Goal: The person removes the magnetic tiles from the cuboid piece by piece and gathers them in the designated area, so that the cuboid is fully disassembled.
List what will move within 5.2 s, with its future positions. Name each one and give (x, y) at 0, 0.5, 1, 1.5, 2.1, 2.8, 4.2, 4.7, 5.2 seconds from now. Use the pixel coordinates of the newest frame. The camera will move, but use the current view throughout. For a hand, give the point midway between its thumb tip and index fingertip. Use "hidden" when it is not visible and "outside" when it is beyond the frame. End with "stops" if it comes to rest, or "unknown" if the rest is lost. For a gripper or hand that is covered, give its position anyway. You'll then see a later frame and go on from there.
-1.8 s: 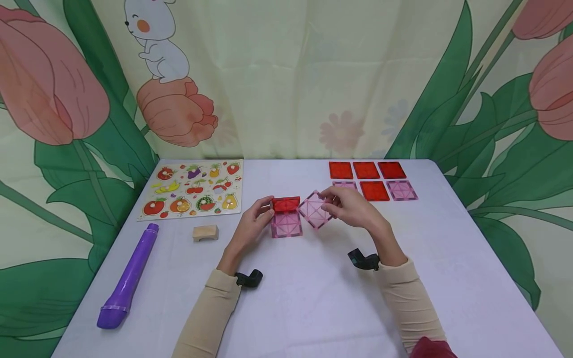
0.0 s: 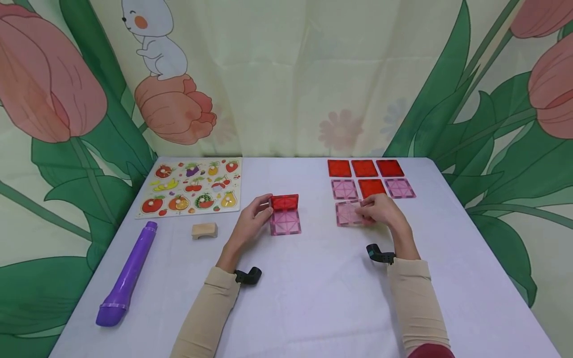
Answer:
red square magnetic tile: (285, 202) (285, 202) (285, 202) (285, 202) (285, 202) (285, 202) (285, 201) (289, 195) (294, 191)
right hand: (361, 211) (361, 213) (362, 214) (361, 205) (342, 196) (304, 196) (293, 200) (298, 196) (302, 193)

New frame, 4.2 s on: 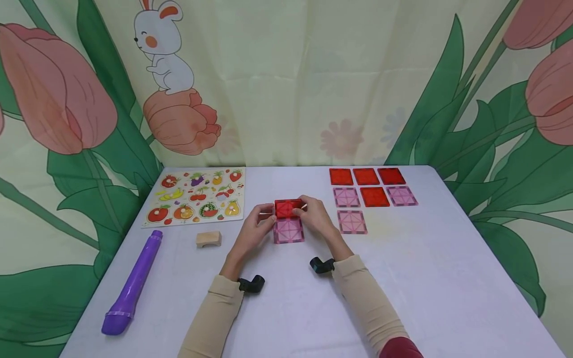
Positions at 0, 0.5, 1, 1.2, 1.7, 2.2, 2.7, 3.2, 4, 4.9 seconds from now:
red square magnetic tile: (287, 208) (292, 202) (296, 198) (303, 196) (323, 192) (352, 195) (370, 197) (382, 207) (384, 219) (382, 221)
right hand: (296, 208) (300, 203) (304, 200) (311, 197) (332, 194) (365, 192) (383, 195) (399, 201) (399, 216) (394, 224)

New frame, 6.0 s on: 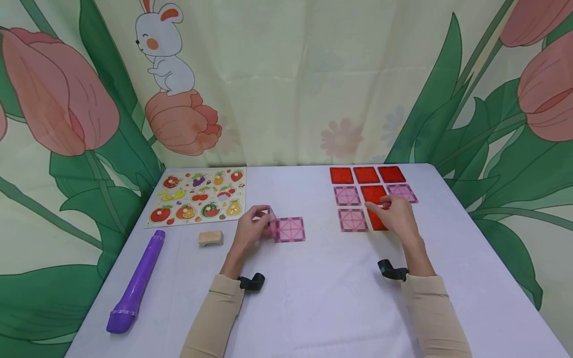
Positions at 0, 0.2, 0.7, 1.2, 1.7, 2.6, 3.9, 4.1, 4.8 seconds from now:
pink square magnetic tile: (270, 224) (270, 224) (271, 225) (276, 225) (280, 226) (282, 228) (305, 235) (313, 240) (341, 252)
pink square magnetic tile: (290, 230) (290, 230) (295, 228) (301, 229) (306, 227) (308, 226) (353, 204) (374, 204) (407, 211)
left hand: (272, 211) (269, 212) (266, 215) (271, 217) (275, 219) (276, 223) (299, 233) (307, 238) (337, 250)
right hand: (378, 203) (365, 202) (335, 207) (324, 218) (319, 223) (318, 221) (371, 197) (386, 196) (426, 204)

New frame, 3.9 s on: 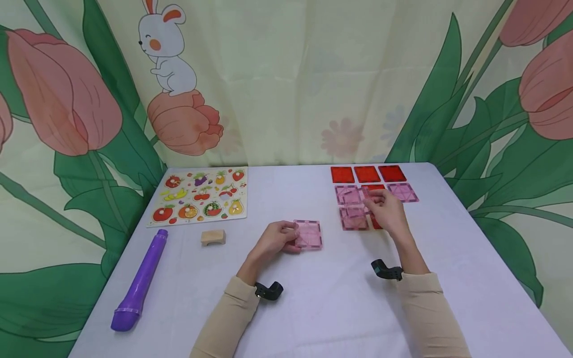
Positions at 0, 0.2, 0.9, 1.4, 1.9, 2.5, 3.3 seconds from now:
pink square magnetic tile: (307, 234) (315, 238) (343, 251) (354, 251) (359, 249) stops
pink square magnetic tile: (355, 203) (375, 202) (408, 209) (415, 213) (415, 216) (413, 217) hidden
left hand: (301, 232) (309, 237) (338, 248) (350, 250) (351, 246) (353, 245) (310, 211)
right hand: (372, 196) (387, 195) (426, 203) (433, 207) (431, 214) (426, 218) (402, 185)

